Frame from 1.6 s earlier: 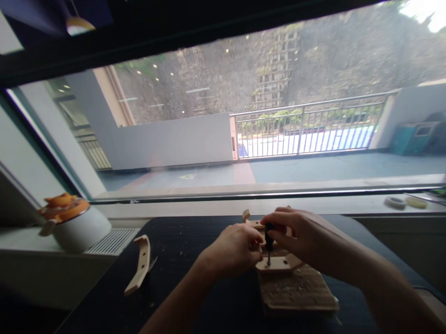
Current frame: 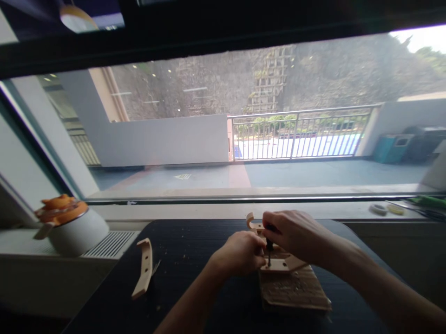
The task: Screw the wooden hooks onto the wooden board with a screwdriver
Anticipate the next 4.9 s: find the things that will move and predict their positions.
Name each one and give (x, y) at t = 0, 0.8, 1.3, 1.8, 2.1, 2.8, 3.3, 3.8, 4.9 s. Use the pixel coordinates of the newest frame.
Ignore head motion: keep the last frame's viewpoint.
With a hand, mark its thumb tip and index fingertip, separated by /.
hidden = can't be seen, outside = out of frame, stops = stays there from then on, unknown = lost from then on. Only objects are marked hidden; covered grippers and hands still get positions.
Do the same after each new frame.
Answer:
right hand: (266, 232)/(269, 235) (272, 238)/(276, 244) (283, 238)/(278, 248) (275, 238)/(272, 242) (278, 243)/(276, 250) (278, 241)/(267, 243) (278, 240)/(274, 246) (280, 240)/(271, 248) (274, 239)/(266, 245)

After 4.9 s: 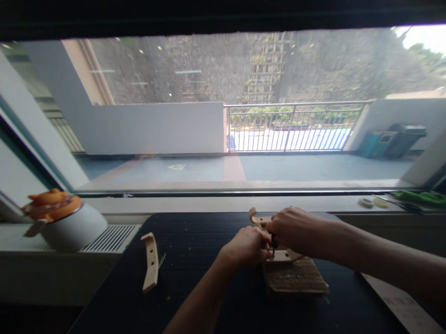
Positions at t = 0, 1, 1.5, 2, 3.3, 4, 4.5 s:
left hand: (267, 256)/(270, 256) (267, 256)/(271, 257) (268, 261)/(266, 255) (269, 257)/(270, 251) (271, 261)/(271, 253) (271, 260)/(273, 248) (271, 260)/(273, 248)
right hand: (282, 235)/(274, 240) (287, 234)/(282, 241) (271, 239)/(272, 241) (285, 238)/(280, 244) (283, 240)/(280, 243) (281, 238)/(277, 244) (279, 237)/(270, 230)

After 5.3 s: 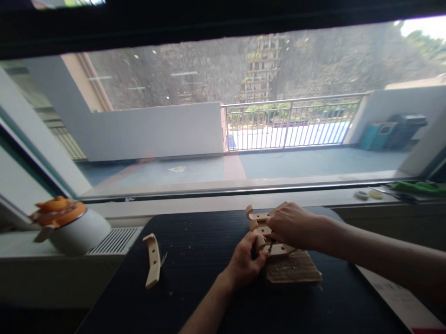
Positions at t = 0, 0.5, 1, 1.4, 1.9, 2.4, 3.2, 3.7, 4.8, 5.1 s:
right hand: (272, 233)/(276, 232) (284, 238)/(281, 245) (270, 237)/(271, 236) (278, 233)/(274, 238) (274, 230)/(267, 230) (279, 234)/(280, 240) (279, 231)/(279, 236) (273, 235)/(270, 237) (272, 236)/(279, 238) (280, 237)/(276, 242)

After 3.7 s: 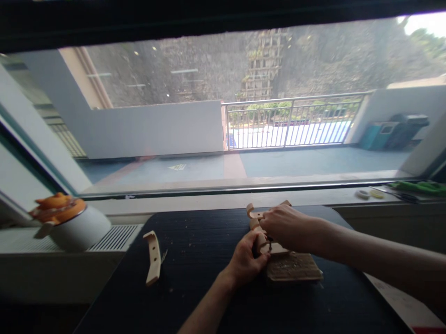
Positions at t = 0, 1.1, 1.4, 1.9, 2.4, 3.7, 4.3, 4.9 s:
left hand: (268, 255)/(267, 243) (268, 255)/(266, 246) (268, 254)/(266, 242) (266, 254)/(265, 245) (268, 256)/(264, 233) (270, 258)/(267, 242) (268, 258)/(265, 241) (267, 257)/(268, 244)
right hand: (274, 233)/(271, 235) (274, 234)/(280, 236) (281, 235)/(277, 240) (275, 238)/(277, 240) (279, 236)/(268, 240) (279, 236)/(273, 243) (280, 233)/(282, 239) (280, 233)/(282, 239)

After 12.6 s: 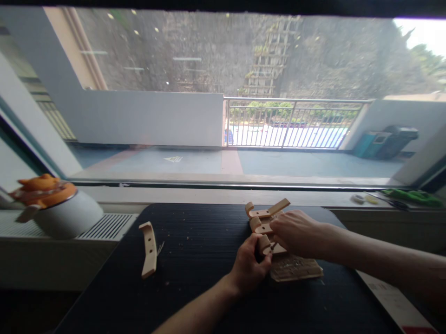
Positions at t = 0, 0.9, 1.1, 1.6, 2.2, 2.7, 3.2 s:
black-handled screwdriver: (277, 242) (279, 238) (277, 242) (277, 243) (279, 241) (279, 242) (304, 223)
right hand: (280, 236)/(281, 242) (283, 234)/(286, 238) (282, 236)/(284, 244) (284, 239)/(288, 250) (284, 235)/(282, 242) (283, 238)/(284, 244) (301, 227)/(305, 226)

